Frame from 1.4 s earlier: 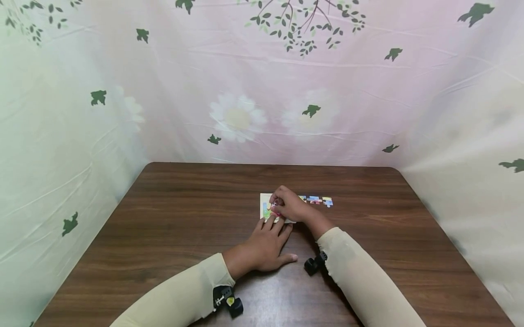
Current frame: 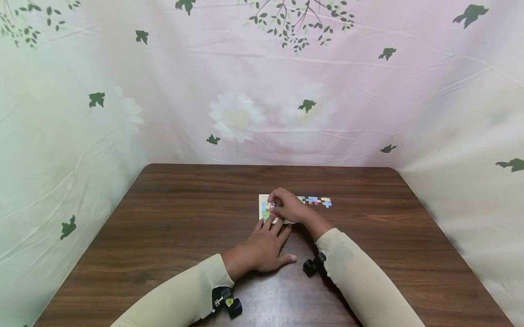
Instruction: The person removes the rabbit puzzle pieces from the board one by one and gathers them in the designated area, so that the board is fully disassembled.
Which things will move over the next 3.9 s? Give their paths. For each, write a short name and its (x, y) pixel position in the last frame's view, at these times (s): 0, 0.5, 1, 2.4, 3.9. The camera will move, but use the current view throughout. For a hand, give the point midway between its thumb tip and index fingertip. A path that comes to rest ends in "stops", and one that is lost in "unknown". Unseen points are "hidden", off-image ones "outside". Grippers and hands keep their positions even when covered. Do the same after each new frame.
blue, green and yellow puzzle piece: (266, 208) (269, 217) (269, 216) (273, 206) (294, 189)
left hand: (298, 243) (305, 255) unknown
right hand: (273, 207) (275, 218) (275, 217) (278, 207) (293, 191)

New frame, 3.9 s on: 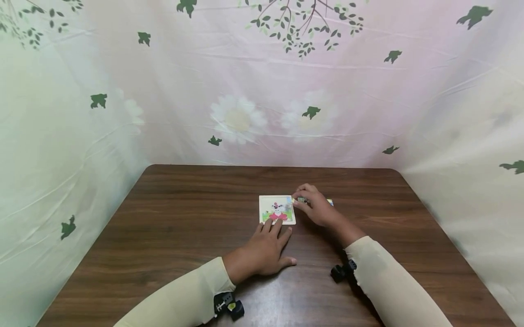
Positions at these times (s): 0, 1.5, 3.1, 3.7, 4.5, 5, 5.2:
blue, green and yellow puzzle piece: (297, 201) (303, 209) (304, 212) hidden hidden hidden hidden
right hand: (297, 202) (309, 213) (310, 215) (301, 210) (285, 208) stops

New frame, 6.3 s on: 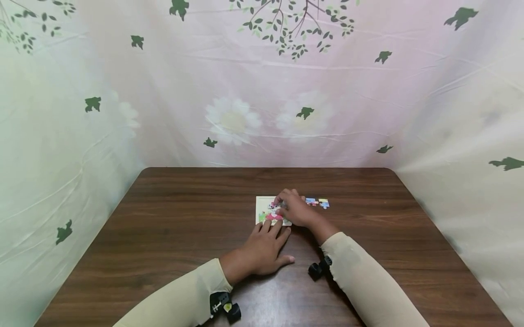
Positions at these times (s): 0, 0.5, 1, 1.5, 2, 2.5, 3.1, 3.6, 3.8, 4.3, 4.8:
pink and white rabbit face puzzle piece: (274, 207) (274, 207) (274, 206) (275, 207) (274, 207) (275, 207) (274, 207) (274, 206) (274, 206) (280, 206) (293, 207)
right hand: (279, 210) (279, 210) (279, 209) (278, 210) (279, 211) (278, 211) (279, 210) (277, 211) (278, 211) (285, 211) (297, 211)

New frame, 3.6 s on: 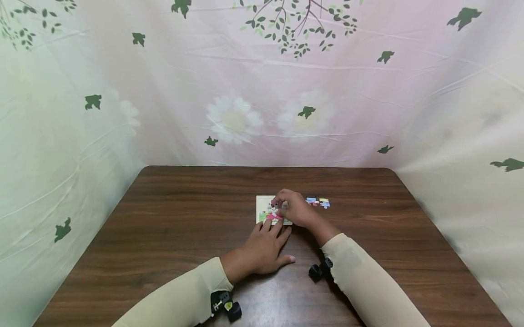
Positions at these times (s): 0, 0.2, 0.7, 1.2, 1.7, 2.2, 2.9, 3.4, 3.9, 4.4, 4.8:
pink and white rabbit face puzzle piece: (274, 205) (275, 205) (281, 206) (293, 207) (303, 205) (312, 207) (314, 210) (314, 211) (313, 211) (313, 211) hidden
right hand: (278, 210) (278, 210) (285, 210) (298, 211) (310, 211) (318, 213) (320, 215) (320, 216) (320, 216) (320, 213) (310, 211)

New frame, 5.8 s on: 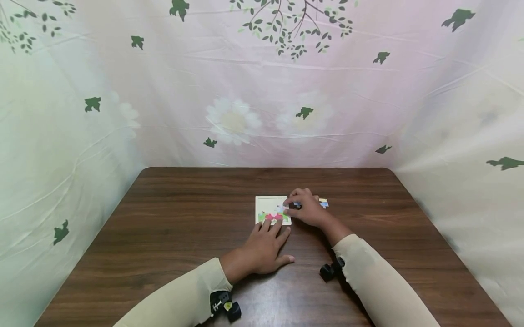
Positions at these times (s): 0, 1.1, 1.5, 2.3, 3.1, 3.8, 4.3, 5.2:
pale blue and white puzzle piece: (282, 209) (282, 208) (281, 207) (283, 206) (299, 205) (309, 208) (318, 209) (324, 212)
right hand: (288, 211) (288, 209) (287, 209) (289, 208) (305, 207) (317, 209) (326, 210) (333, 214)

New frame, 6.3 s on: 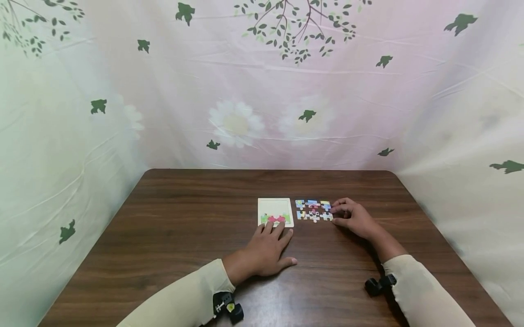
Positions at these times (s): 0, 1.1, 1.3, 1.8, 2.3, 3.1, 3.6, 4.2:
left hand: (300, 248) (303, 255) (299, 257) (293, 255) (293, 256) (282, 248) (266, 220) (264, 218)
right hand: (336, 218) (326, 210) (318, 209) (296, 209) (277, 211) (271, 221) stops

